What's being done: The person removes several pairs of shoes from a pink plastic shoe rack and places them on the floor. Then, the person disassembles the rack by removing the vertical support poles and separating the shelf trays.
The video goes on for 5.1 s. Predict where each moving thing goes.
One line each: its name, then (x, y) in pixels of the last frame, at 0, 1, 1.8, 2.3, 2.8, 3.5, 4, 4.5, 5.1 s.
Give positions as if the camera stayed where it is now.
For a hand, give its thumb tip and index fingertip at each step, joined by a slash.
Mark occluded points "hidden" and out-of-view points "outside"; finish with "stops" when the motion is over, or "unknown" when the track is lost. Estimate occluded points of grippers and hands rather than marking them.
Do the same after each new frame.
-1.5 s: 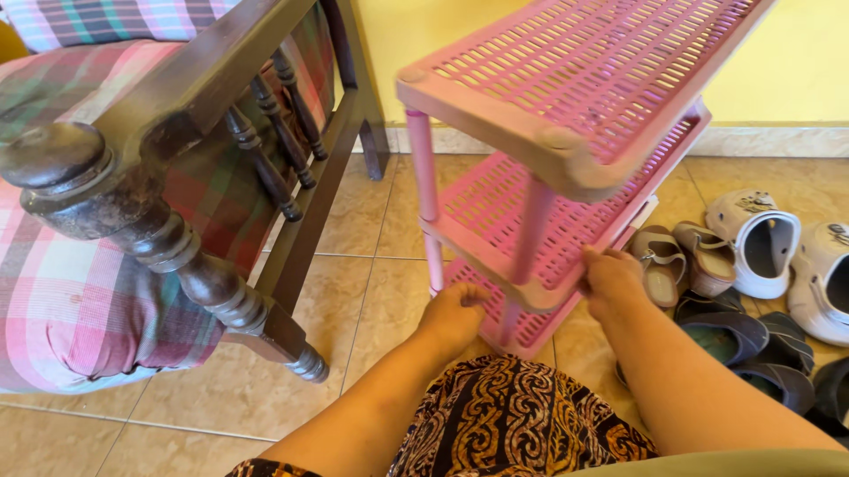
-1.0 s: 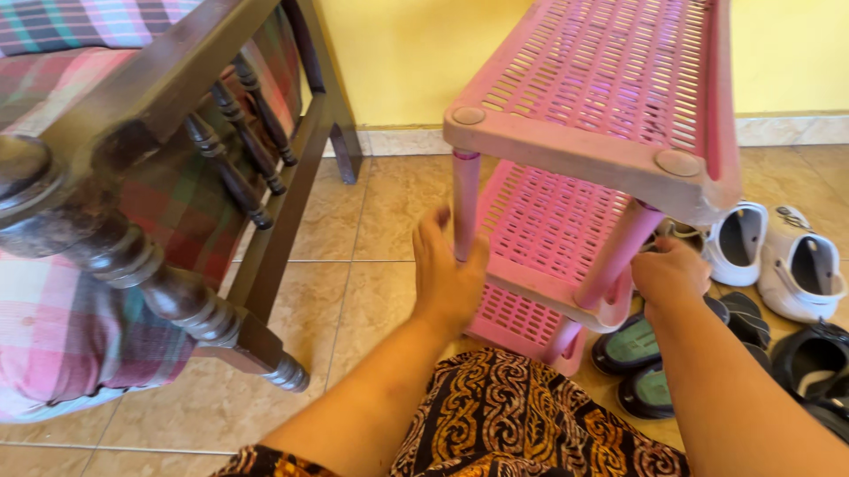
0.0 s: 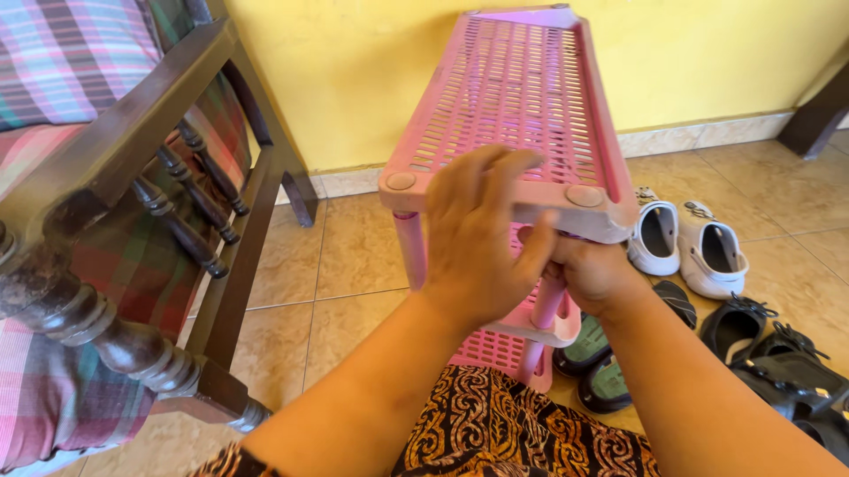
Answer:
pink plastic shoe rack: (511, 311) (518, 285) stops
pink support pole: (550, 294) (586, 307) (581, 290) (572, 276) (564, 266) (563, 262) (573, 258) (575, 256) (581, 259)
left hand: (546, 218)/(527, 159) (639, 215)/(583, 199) (626, 226)/(585, 167) (622, 227)/(582, 170) (618, 223)/(577, 173) (621, 223)/(581, 167) (621, 217)/(576, 161) stops
right hand: (534, 229)/(530, 213) (538, 211)/(538, 210) (540, 228)/(537, 244) (516, 287)/(522, 289) (510, 276)/(520, 289) (510, 282)/(521, 288) (520, 264)/(528, 282) (517, 261)/(532, 286) (520, 261)/(537, 281)

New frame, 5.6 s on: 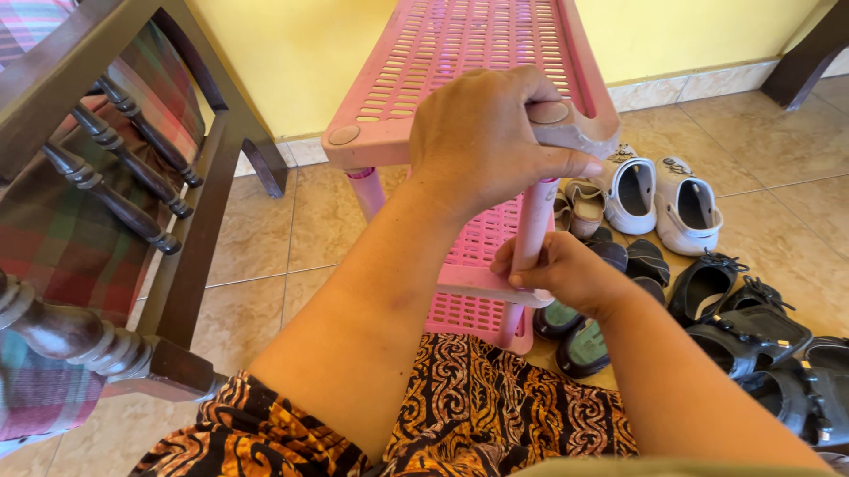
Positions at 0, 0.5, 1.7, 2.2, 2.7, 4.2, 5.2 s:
pink perforated shelf tray with capped corners: (478, 50) (479, 52) (481, 74) (482, 64) (496, 61) (488, 74) (470, 75)
pink plastic shoe rack: (478, 252) (478, 252) (478, 252) (478, 252) (478, 252) (478, 252) (437, 233)
pink support pole: (532, 228) (591, 196) (612, 287) (587, 278) stops
pink support pole: (369, 193) (369, 193) hidden (390, 228) (390, 220) (526, 253) (614, 281)
left hand: (592, 174)/(539, 121) (591, 166)/(545, 119) (383, 152)/(346, 133) (377, 163)/(368, 141) (385, 100)/(386, 116) (371, 104)/(378, 116) (518, 199)/(490, 178)
right hand: (513, 283)/(499, 265) (541, 215)/(561, 225) (575, 319)/(601, 296) (620, 231)/(644, 234) (376, 238)/(371, 231) (510, 233)/(523, 229) (572, 239)/(549, 249)

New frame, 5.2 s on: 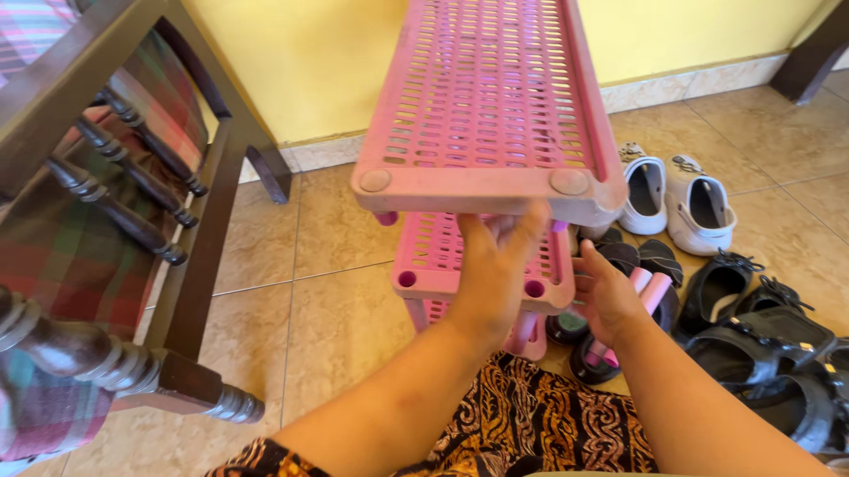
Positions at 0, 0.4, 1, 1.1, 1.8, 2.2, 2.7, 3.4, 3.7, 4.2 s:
pink perforated shelf tray with capped corners: (488, 86) (434, 70) (385, 74) (386, 70) (404, 79) (405, 74) (406, 77) (417, 94) (412, 87) (407, 86)
pink plastic shoe rack: (458, 252) (437, 224) (401, 203) (397, 198) (399, 192) (398, 199) (404, 201) (412, 224) (363, 210) (363, 210)
pink support pole: hidden hidden (522, 66) (526, 70) (570, 97) (589, 170) (586, 176) (528, 248) (535, 233) (531, 223)
pink support pole: hidden hidden hidden hidden hidden (549, 135) (556, 141) (582, 163) stops
left hand: (538, 212)/(507, 188) (455, 280)/(404, 266) (328, 288)/(295, 273) (320, 289)/(293, 272) (382, 254)/(338, 271) (381, 245)/(379, 242) (454, 248)/(441, 249) (402, 251)/(382, 220) (449, 201)/(472, 179) (475, 150)/(504, 165)
right hand: (587, 246)/(563, 256) (473, 250)/(463, 257) (457, 195)/(453, 196) (459, 193)/(454, 198) (535, 174)/(515, 179) (505, 245)/(490, 237) (594, 219)/(581, 222) (545, 266)/(536, 283) (547, 237)/(548, 225) (490, 236)/(501, 251)

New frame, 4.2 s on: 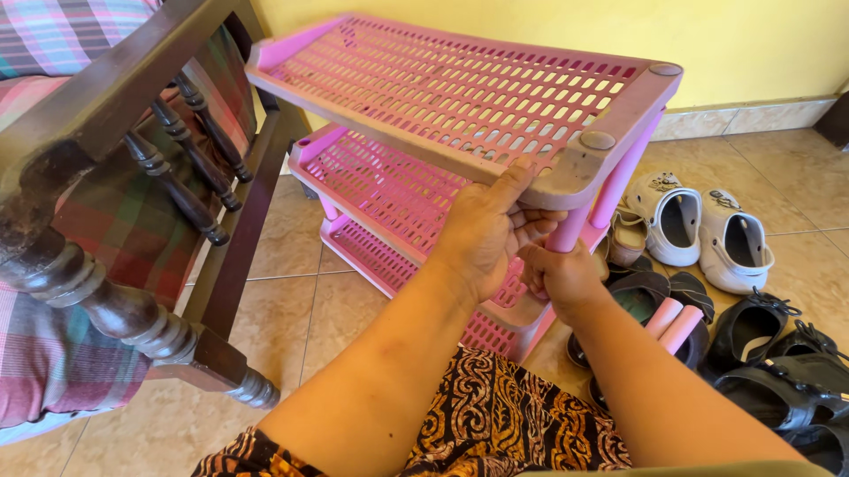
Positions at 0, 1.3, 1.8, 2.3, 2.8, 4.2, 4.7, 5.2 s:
pink perforated shelf tray with capped corners: (458, 95) (454, 94) (455, 91) (457, 92) (461, 88) (471, 106) stops
pink support pole: (564, 238) (553, 247) (556, 241) (561, 242) (559, 240) (625, 313) (643, 322) (604, 333)
left hand: (519, 160)/(546, 177) (519, 144)/(545, 159) (523, 139)/(552, 156) (525, 138)/(552, 161) (528, 135)/(555, 158) (527, 156)/(543, 172) (532, 160)/(544, 161) (519, 165)/(542, 164)
right hand: (522, 248)/(531, 263) (518, 290)/(514, 273) (519, 285)/(536, 269) (525, 290)/(535, 266) (529, 299)/(529, 273) (597, 334)/(600, 327) (590, 340)/(619, 322) (616, 255)/(648, 249)

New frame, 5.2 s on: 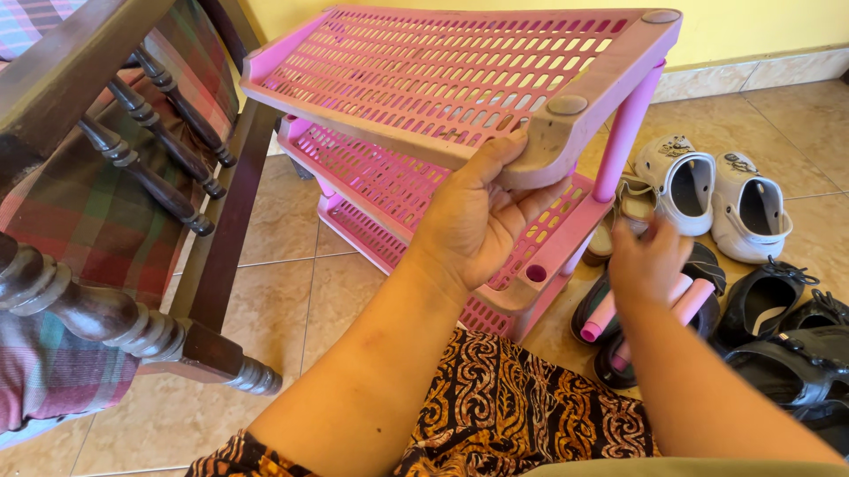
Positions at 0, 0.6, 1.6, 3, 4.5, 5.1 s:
pink perforated shelf tray with capped corners: (454, 77) (427, 61) (474, 36) (675, 98) (792, 254) (725, 276)
pink plastic shoe rack: (405, 199) (405, 199) (405, 199) (405, 199) (405, 199) (433, 172)
pink support pole: (625, 136) (618, 130) (657, 130) hidden hidden hidden
left hand: (506, 136)/(532, 134) (502, 140)/(527, 135) (511, 102)/(546, 97) (650, 244)/(666, 213) (607, 312)/(622, 307) (490, 241)/(496, 242)
right hand: (619, 226)/(652, 219) (590, 182)/(605, 171) (618, 142)/(622, 149) (814, 220)/(760, 142) (674, 313)/(666, 333) (516, 274)/(520, 246)

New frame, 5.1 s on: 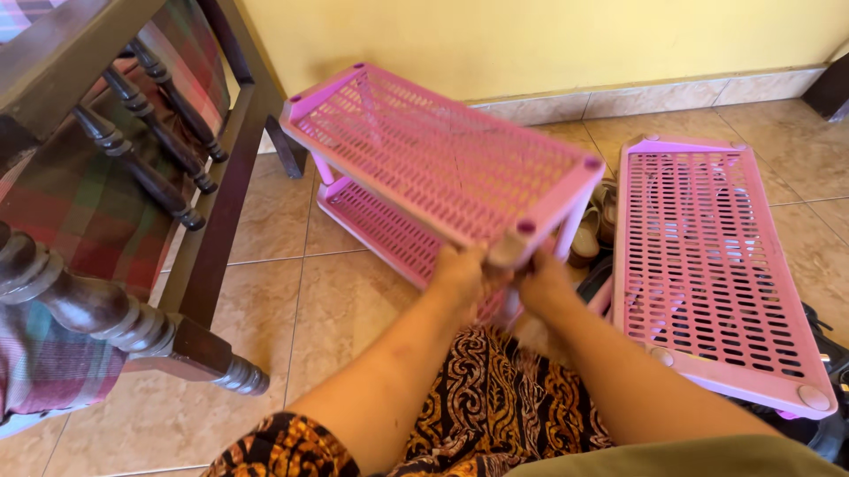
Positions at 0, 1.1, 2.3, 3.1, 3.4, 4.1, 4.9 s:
pink plastic shoe rack: (438, 166) (459, 176) (503, 208) (516, 195) (507, 197) (532, 200) (546, 209)
left hand: (484, 239)/(489, 240) (435, 147)/(455, 151) (448, 205)/(468, 192) (457, 146)/(473, 166) (407, 170)/(385, 152) (416, 165)/(396, 165) (506, 203)/(486, 170)
right hand: (507, 272)/(512, 245) (493, 205)/(500, 173) (484, 272)/(482, 242) (451, 243)/(449, 238) (424, 255)/(434, 258) (430, 258)/(437, 261) (430, 270)/(450, 278)

